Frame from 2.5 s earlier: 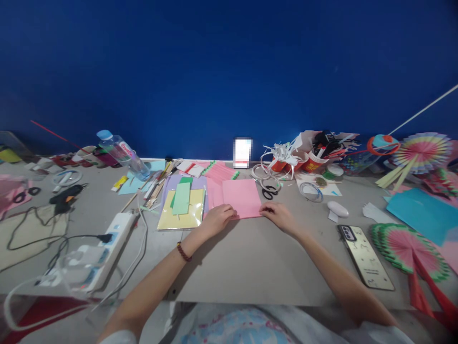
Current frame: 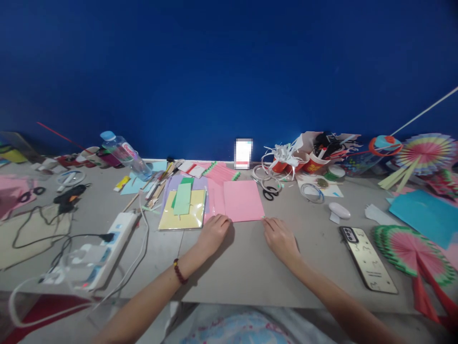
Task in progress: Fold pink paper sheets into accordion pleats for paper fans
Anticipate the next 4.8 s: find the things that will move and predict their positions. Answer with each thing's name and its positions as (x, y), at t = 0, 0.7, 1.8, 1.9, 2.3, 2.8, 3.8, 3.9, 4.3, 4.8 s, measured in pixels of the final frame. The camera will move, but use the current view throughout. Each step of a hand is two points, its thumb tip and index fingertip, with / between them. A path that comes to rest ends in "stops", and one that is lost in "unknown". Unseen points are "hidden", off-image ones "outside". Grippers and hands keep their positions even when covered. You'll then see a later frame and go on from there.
pink paper sheet with green edges: (243, 200) (244, 200) (241, 208) (242, 206) (239, 207) (225, 206) (226, 232) (227, 234) (230, 215) (246, 197)
left hand: (227, 224)/(231, 225) (227, 221)/(232, 221) (245, 194)/(245, 195) (244, 196)/(245, 196) (245, 201)/(244, 202) (241, 203)/(245, 201) (244, 207)/(247, 208) (244, 208)/(248, 209) (244, 208)/(248, 207) (239, 210)/(245, 206)
right hand: (268, 227)/(262, 221) (269, 227)/(261, 222) (250, 197)/(247, 197) (250, 198)/(247, 198) (250, 200)/(247, 201) (249, 201)/(245, 202) (250, 205)/(250, 207) stops

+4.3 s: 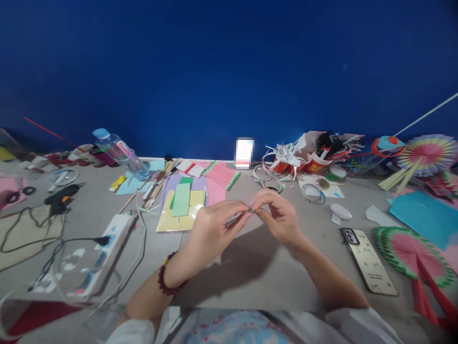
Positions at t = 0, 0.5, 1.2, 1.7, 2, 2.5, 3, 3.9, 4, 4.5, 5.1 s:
pink paper sheet with green edges: (233, 222) (250, 202) (249, 203) (249, 206) (239, 243) (236, 250) (243, 253) (230, 236) (232, 233) (249, 219) (248, 219)

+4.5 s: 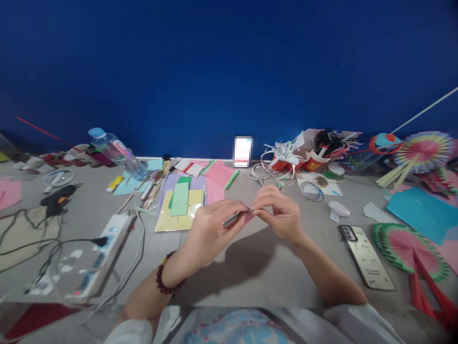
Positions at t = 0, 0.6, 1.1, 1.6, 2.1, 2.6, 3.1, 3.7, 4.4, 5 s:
left hand: (245, 214)/(250, 214) (243, 213)/(252, 213) (239, 204)/(247, 206) (239, 203)/(244, 205) (244, 208)/(249, 208) (241, 205)/(250, 205) (243, 208)/(252, 208) (245, 206)/(250, 207) (244, 203)/(244, 201) (247, 204)/(249, 207)

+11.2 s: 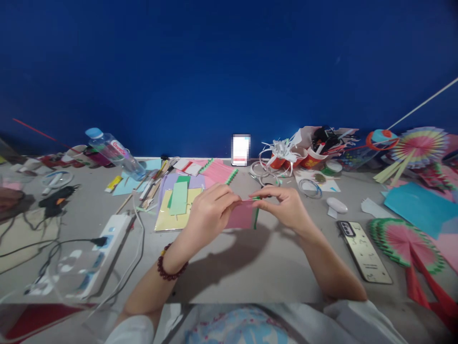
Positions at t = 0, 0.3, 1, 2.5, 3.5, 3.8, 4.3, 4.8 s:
pink paper sheet with green edges: (238, 214) (237, 216) (241, 214) (242, 208) (248, 210) (251, 212) (247, 204) (244, 207)
left hand: (238, 201)/(241, 205) (237, 201)/(242, 205) (232, 200)/(231, 202) (222, 185)/(224, 180) (234, 196)/(244, 193) (232, 194)/(237, 191) (227, 187)/(228, 183) (227, 186)/(224, 183)
right hand: (250, 202)/(249, 197) (252, 201)/(251, 200) (262, 191)/(260, 195) (265, 180)/(268, 187) (262, 180)/(258, 180) (258, 186)/(257, 187) (258, 180)/(258, 184) (256, 180)/(256, 184)

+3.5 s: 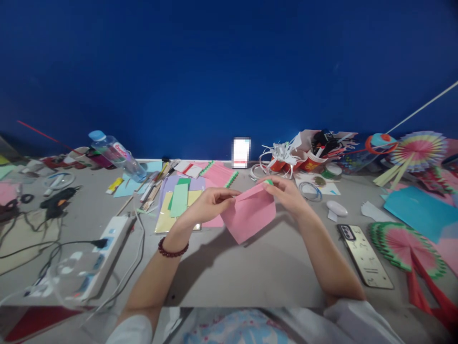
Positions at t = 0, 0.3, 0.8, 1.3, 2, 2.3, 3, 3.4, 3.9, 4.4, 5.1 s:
pink paper sheet with green edges: (248, 213) (251, 214) (247, 206) (244, 209) (241, 225) (248, 191) (247, 206) stops
left hand: (235, 199)/(245, 195) (233, 197)/(237, 194) (227, 190)/(229, 185) (227, 188)/(224, 186) (225, 200)/(229, 202) (229, 182)/(235, 182) (231, 228)/(235, 228) (233, 219)/(235, 221) (234, 220)/(235, 221) (231, 221)/(234, 222) (229, 224)/(233, 224)
right hand: (262, 183)/(259, 183) (258, 189)/(257, 190) (259, 183)/(258, 187) (256, 183)/(257, 187) (254, 203)/(255, 202) (273, 183)/(268, 183) (267, 226)/(261, 226) (266, 220)/(262, 222) (266, 223)/(262, 222) (268, 226)/(262, 224) (269, 227)/(264, 226)

